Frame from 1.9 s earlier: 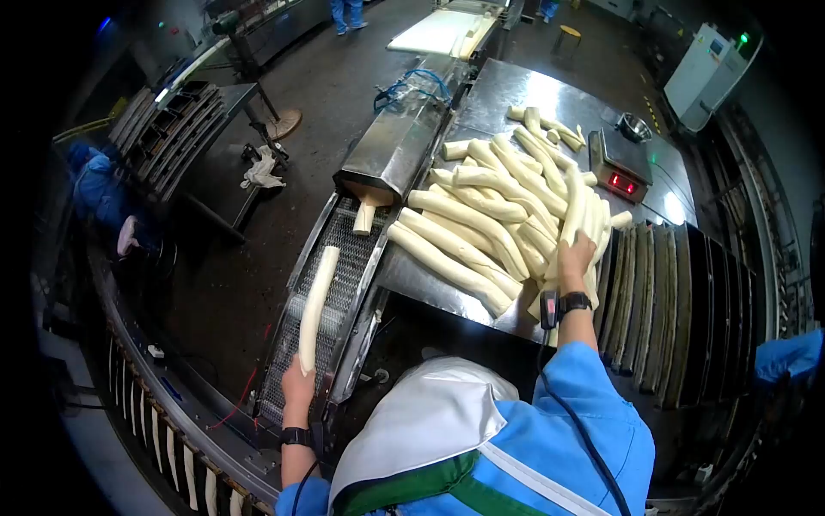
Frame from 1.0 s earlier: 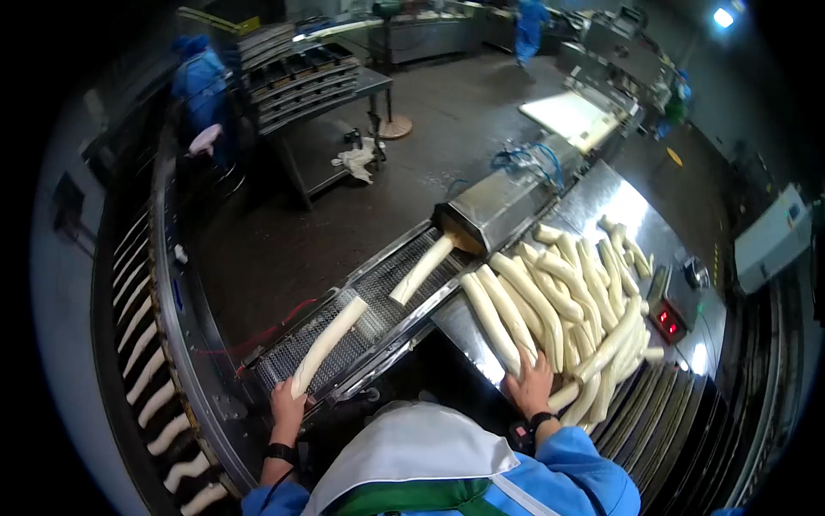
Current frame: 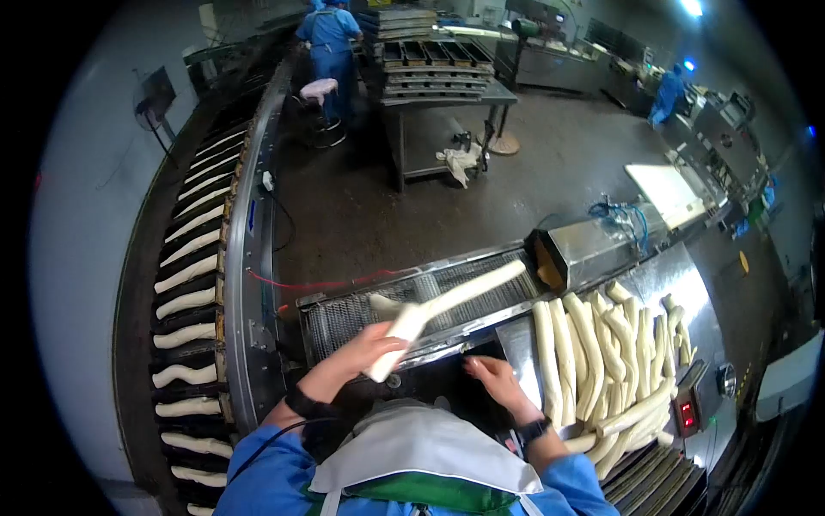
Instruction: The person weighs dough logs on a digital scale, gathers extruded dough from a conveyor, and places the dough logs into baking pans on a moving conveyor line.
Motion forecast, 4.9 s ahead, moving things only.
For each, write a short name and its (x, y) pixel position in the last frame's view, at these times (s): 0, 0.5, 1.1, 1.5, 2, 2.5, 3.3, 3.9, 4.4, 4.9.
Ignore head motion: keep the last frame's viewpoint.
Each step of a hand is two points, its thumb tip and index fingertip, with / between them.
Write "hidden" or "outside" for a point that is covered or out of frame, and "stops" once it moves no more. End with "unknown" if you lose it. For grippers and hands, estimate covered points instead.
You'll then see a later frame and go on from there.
pale dough log: (402, 333) (630, 341) (636, 392) (636, 392) (636, 392) (636, 392) (636, 392) (636, 392) hidden hidden
pale dough log: (470, 289) (451, 300) (430, 312) (399, 324) (371, 334) (365, 348) (637, 356) stops
pale dough log: hidden (509, 281) (509, 281) (509, 281) (509, 281) (509, 281) (429, 302) (409, 321) (380, 332) (329, 340)
left hand: (405, 346)/(409, 339) (404, 340)/(409, 312) (383, 344)/(387, 320) (356, 359)/(355, 337) (334, 366)/(327, 350) (374, 368)/(376, 362) (377, 337)/(375, 316) (373, 353)/(374, 329) (341, 366)/(332, 350) (333, 371)/(337, 368)
right hand: (482, 361)/(473, 358) (617, 349)/(625, 341) (558, 376)/(583, 360) (542, 403)/(563, 380) (543, 402)/(564, 380) (500, 380)/(511, 359) (629, 361)/(642, 352) (540, 379)/(563, 354) (544, 404)/(566, 380) (544, 397)/(567, 382)

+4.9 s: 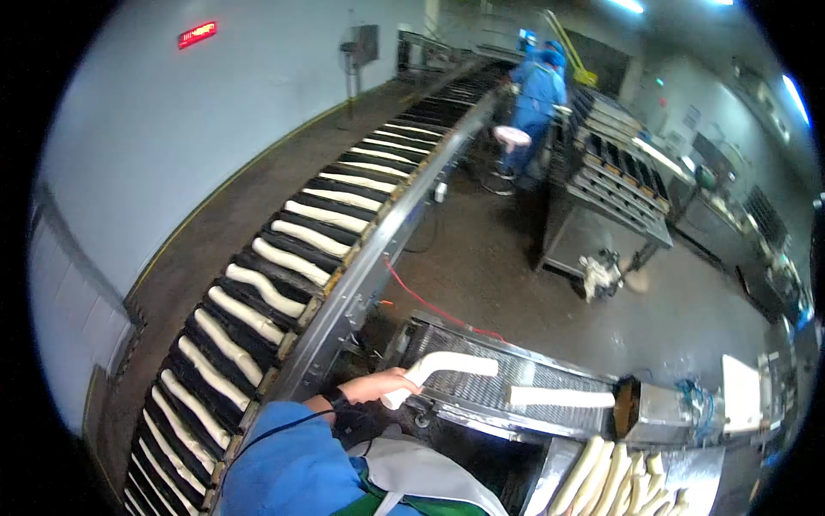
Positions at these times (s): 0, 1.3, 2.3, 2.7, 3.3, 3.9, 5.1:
pale dough log: (436, 365) outside outside outside outside hidden hidden
pale dough log: (561, 397) (511, 381) (456, 378) (450, 368) (589, 470) (645, 497) hidden
pale dough log: hidden (616, 401) (616, 401) (616, 401) (616, 401) (516, 361) hidden
left hand: (418, 390)/(418, 388) (461, 386)/(470, 368) (407, 381)/(403, 364) (421, 393)/(419, 389) (530, 457)/(549, 452) (454, 351)/(464, 338) unknown
right hand: (544, 513)/(570, 512) outside outside outside (611, 463)/(631, 434) (603, 505)/(625, 492) unknown

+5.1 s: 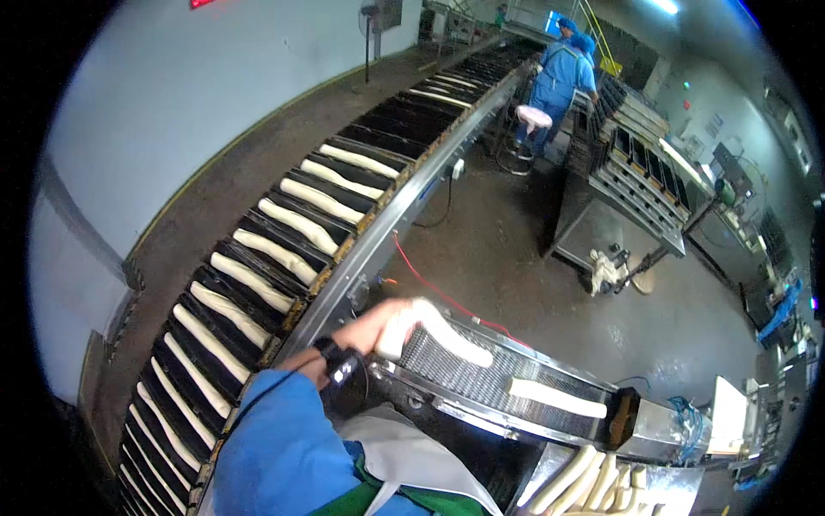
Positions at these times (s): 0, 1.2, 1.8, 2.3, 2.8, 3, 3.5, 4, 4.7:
pale dough log: hidden (397, 116) (378, 139) (378, 139) (378, 139) (378, 139) (374, 151) (389, 153) (389, 153)
pale dough log: hidden (441, 103) (403, 136) stops
pale dough log: (557, 397) (557, 397) (505, 313) (490, 140) (408, 137) (408, 137) (408, 137) (408, 137) (419, 132)
pale dough log: hidden hidden (573, 314) (573, 314) (573, 314) (573, 314) (529, 266) (465, 89) (394, 122)

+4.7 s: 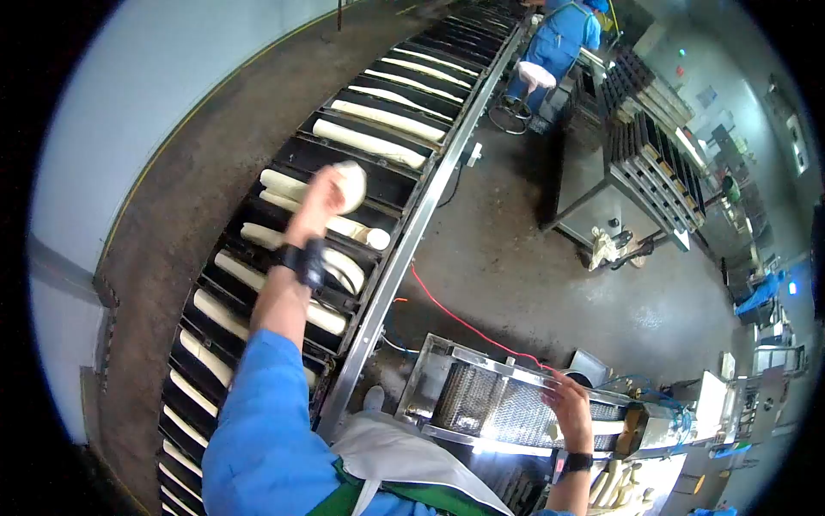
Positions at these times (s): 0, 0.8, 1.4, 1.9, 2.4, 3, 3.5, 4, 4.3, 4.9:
pale dough log: (331, 223) (286, 279) (233, 359) (233, 359) (233, 359) hidden hidden hidden hidden hidden
pale dough log: (346, 187) (301, 221) (278, 285) (266, 358) (263, 434) (263, 434) hidden hidden hidden hidden
pale dough log: (607, 443) (607, 443) (540, 424) (507, 412) (543, 334) (369, 216) stops
pale dough log: hidden hidden (592, 449) (592, 449) (592, 449) (592, 449) (592, 449) (581, 445) (556, 426) (532, 371)
pair of pale dough logs: hidden hidden hidden hidden hidden hidden (607, 515) outside (620, 507) (667, 434)
left hand: (336, 170)/(340, 176) (315, 246)/(270, 242) (274, 241)/(254, 240) (298, 313)/(268, 301) (309, 362)/(272, 351) (263, 386)/(228, 376) (494, 392)/(510, 363) (514, 420)/(536, 404) (495, 416)/(509, 398) (523, 329)/(525, 327)
right hand: (564, 383)/(556, 374) (513, 408)/(517, 394) (494, 423)/(499, 406) (477, 404)/(491, 388) (566, 291)/(570, 283) (605, 259)/(595, 241) outside (596, 513)/outside (598, 506)/(607, 509) (682, 447)/(681, 428)

